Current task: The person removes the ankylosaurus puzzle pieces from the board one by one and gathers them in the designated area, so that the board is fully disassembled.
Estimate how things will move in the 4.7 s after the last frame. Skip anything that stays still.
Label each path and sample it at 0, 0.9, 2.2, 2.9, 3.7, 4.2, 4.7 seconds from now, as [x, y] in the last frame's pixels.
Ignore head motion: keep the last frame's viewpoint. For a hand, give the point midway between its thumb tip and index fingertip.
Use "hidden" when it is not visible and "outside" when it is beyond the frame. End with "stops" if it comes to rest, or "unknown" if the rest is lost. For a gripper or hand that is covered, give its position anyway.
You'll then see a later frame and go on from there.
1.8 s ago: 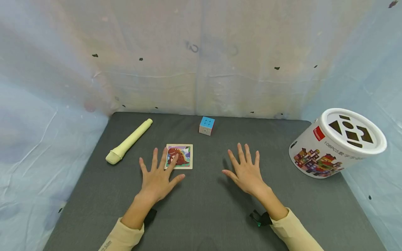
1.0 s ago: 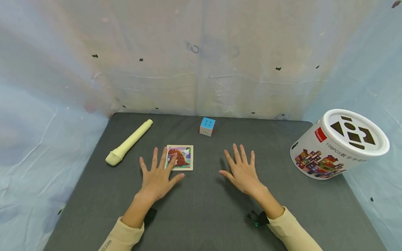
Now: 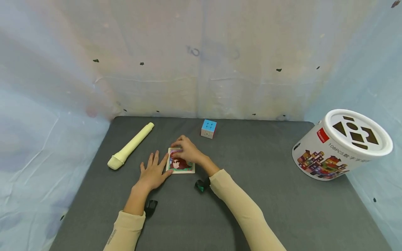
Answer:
pink and red corner puzzle piece: [174, 153] [175, 153] [175, 152] [175, 152] [174, 152] [175, 151] [179, 146]
right hand: [168, 152] [169, 154] [168, 154] [169, 153] [168, 151] [168, 150] [173, 145]

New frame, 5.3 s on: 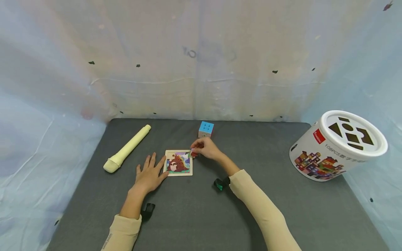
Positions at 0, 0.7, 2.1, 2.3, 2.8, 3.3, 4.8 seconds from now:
right hand: [189, 149] [192, 152] [189, 152] [180, 154] [171, 159] [170, 159] [174, 152]

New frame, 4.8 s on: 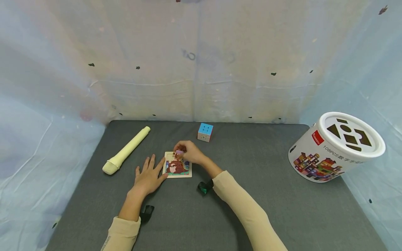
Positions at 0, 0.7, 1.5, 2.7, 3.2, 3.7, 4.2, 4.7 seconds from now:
pink and red edge puzzle piece: [179, 153] [204, 152] [210, 155] [210, 155] [211, 156] [211, 156] [210, 156] hidden
right hand: [173, 153] [199, 151] [206, 155] [205, 156] [205, 156] [205, 156] [205, 156] [202, 153]

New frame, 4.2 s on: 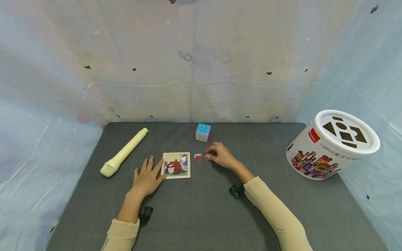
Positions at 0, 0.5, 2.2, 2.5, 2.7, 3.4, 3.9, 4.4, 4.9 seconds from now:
white and purple corner puzzle piece: [184, 158] [184, 158] [184, 158] [184, 159] [184, 159] [183, 158] [185, 156] [203, 150] [217, 153]
right hand: [203, 157] [200, 153] [178, 162] [178, 162] [178, 162] [176, 159] [178, 156] [197, 148] [213, 151]

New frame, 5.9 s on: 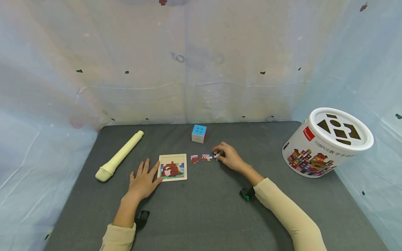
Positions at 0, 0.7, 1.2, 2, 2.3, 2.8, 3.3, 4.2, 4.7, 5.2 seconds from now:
right hand: [211, 155] [212, 156] [212, 156] [211, 157] [211, 156] [192, 152] [163, 161] [160, 164] stops

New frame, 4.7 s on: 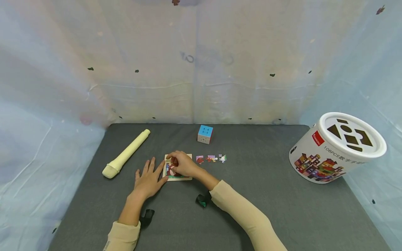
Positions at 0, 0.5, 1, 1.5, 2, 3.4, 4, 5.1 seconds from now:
blue and purple edge puzzle piece: [169, 167] [169, 167] [169, 167] [169, 166] [169, 167] [172, 164] [189, 166] [201, 169]
right hand: [166, 164] [166, 164] [165, 164] [164, 165] [164, 165] [167, 162] [187, 164] [197, 169]

